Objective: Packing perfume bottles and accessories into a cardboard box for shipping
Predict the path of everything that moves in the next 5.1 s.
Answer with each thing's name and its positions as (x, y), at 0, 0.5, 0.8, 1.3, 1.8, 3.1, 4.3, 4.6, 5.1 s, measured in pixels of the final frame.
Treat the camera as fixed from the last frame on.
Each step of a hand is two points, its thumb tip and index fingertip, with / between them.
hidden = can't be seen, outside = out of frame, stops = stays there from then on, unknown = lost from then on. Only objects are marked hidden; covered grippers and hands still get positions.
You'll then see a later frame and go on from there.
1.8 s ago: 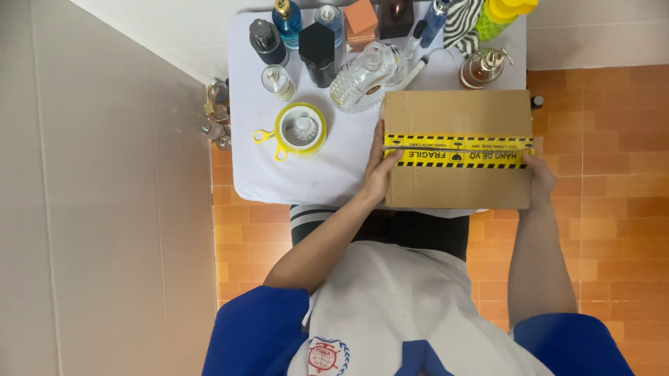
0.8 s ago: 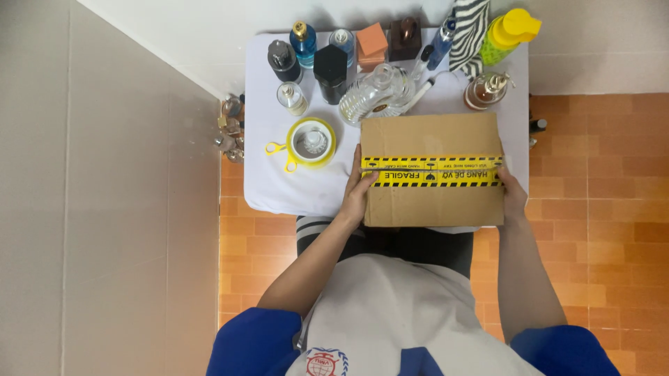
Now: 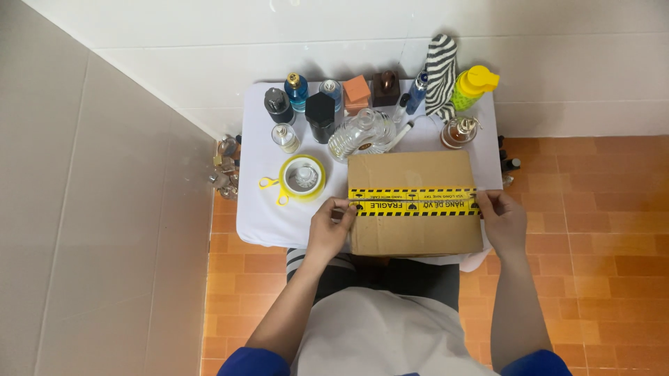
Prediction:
long strip of clear tape: (414, 201) (414, 201) (414, 201) (414, 201) (410, 198) (428, 196) (421, 196) (419, 196) (434, 195)
left hand: (353, 207)/(350, 205) (353, 204)/(352, 206) (352, 203)/(351, 205) (352, 200)/(349, 206) (351, 200)/(349, 207) (386, 199)/(381, 203) (369, 211)/(371, 183) stops
right hand: (478, 193)/(477, 197) (484, 192)/(479, 196) (483, 191)/(482, 195) (483, 192)/(484, 198) (446, 206)/(505, 178) (383, 200)/(375, 194) (407, 191)/(396, 191) (420, 191)/(407, 193) (459, 189)/(445, 186)

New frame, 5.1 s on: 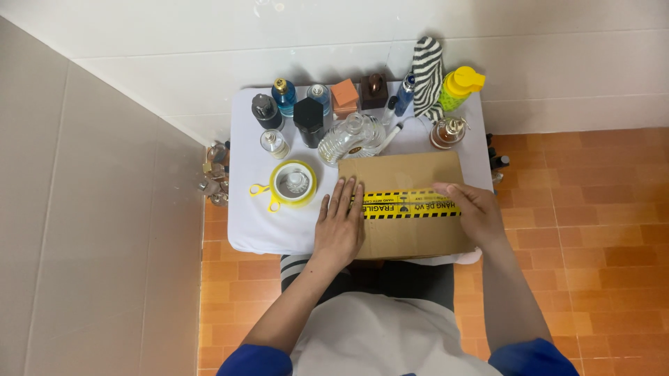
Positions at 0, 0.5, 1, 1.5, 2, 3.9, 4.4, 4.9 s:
long strip of clear tape: (423, 195) (430, 196) (443, 196) (485, 196) (504, 193) hidden (515, 186) (523, 211)
right hand: (449, 187)/(435, 185) (460, 187)/(445, 187) (488, 180)/(469, 184) (541, 182)/(526, 188) (570, 174)/(554, 178) unknown

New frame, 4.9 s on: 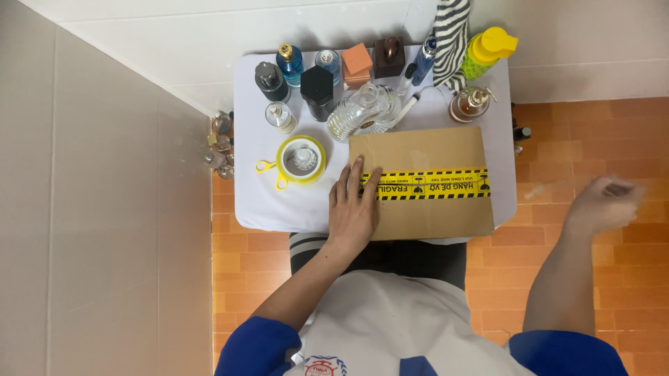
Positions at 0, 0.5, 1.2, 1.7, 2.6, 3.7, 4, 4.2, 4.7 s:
left hand: (372, 197)/(377, 170) (372, 199)/(378, 170) (373, 197)/(379, 172) (371, 199)/(377, 173) (384, 187)/(387, 173) (379, 187)/(378, 169) (383, 190)/(379, 176) (396, 201)/(391, 184) (403, 202)/(393, 187)
right hand: (612, 179)/(612, 183) (514, 171)/(517, 176) (490, 190)/(508, 177) (488, 185)/(523, 158) (432, 195)/(439, 166) (452, 186)/(484, 166) (460, 184)/(482, 164) (463, 183)/(477, 168) (454, 185)/(474, 181)

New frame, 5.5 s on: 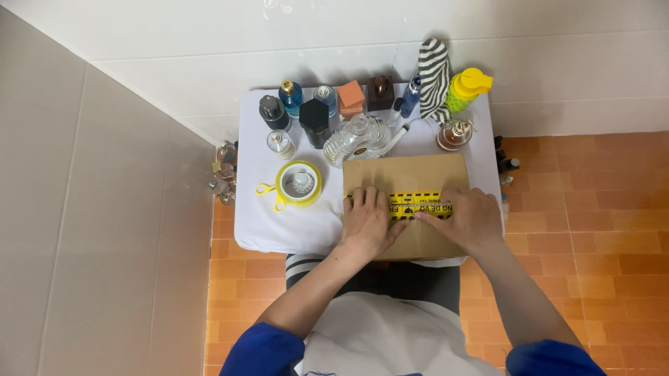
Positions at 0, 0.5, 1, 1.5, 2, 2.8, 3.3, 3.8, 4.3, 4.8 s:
short strip of clear tape: (410, 205) (412, 207) (415, 214) (415, 213) (409, 199) (408, 196) (409, 193) (408, 192) (409, 189) (411, 187)
left hand: (405, 223)/(385, 205) (409, 221)/(396, 205) (403, 219)/(399, 207) (410, 215)/(403, 206) (406, 208)/(405, 204) (400, 201)/(406, 204) (400, 201)/(407, 204) (403, 196)/(404, 202) (408, 197)/(403, 198) (411, 204)/(408, 203)
right hand: (420, 217)/(442, 205) (416, 214)/(433, 207) (412, 205)/(426, 206) (414, 205)/(421, 204) (415, 203)/(418, 203) (409, 202)/(416, 203) (411, 198)/(414, 198) (413, 196)/(413, 197) (414, 197)/(415, 197) (418, 201)/(418, 201)

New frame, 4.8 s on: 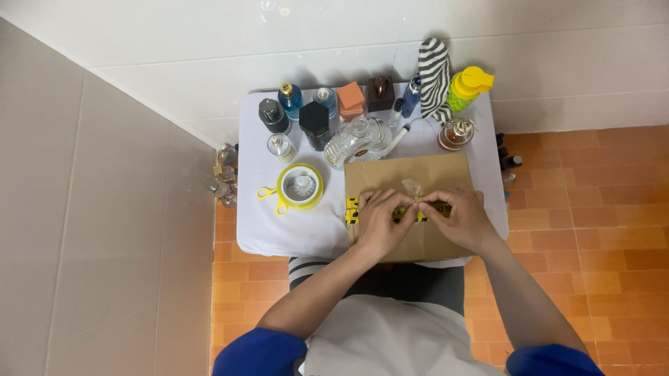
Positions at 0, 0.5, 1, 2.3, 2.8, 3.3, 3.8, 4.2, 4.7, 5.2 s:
short strip of clear tape: (414, 191) (420, 207) (425, 209) (437, 209) (549, 191) (503, 164) (507, 172) (505, 172) (506, 172) (501, 170)
left hand: (415, 208)/(411, 207) (416, 214)/(416, 213) (420, 222)/(418, 207) (401, 212)/(412, 210) (406, 209)/(413, 204) stops
right hand: (422, 205)/(421, 205) (423, 209)/(418, 205) (428, 214)/(423, 197) (455, 212)/(452, 214) (562, 152)/(551, 159) (497, 155)/(497, 152) (491, 160)/(493, 162) (489, 163)/(493, 164) (493, 159)/(492, 163) (484, 157)/(485, 158)

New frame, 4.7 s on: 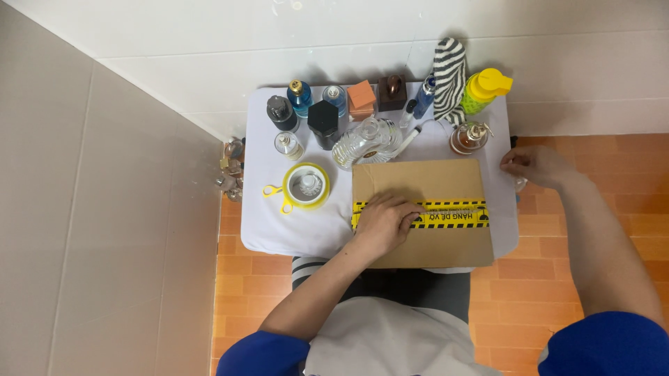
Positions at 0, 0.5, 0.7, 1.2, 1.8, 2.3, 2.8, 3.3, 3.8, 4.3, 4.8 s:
cardboard box with yellow fragile tape: (420, 214) (419, 214) (419, 214) (419, 214) (419, 216) (420, 220) (421, 234) (422, 238) (422, 238) (421, 232) (421, 229)
left hand: (416, 215)/(423, 210) (415, 214)/(423, 211) (417, 214)/(423, 211) (415, 214)/(423, 210) (415, 216)/(423, 212) (432, 245)/(431, 232) (418, 318)/(415, 295) (393, 283)/(396, 263) (407, 270)/(411, 254) (412, 272)/(406, 257) (386, 268)/(371, 261)
right hand: (505, 167)/(505, 170) (497, 163)/(497, 165) (497, 166)/(498, 167) (499, 173)/(512, 167) (497, 175)/(515, 170) (508, 168)/(514, 170) (555, 155)/(554, 153) (434, 235)/(425, 232) (417, 251)/(423, 241) (420, 247)/(424, 236) (423, 239)/(420, 222)

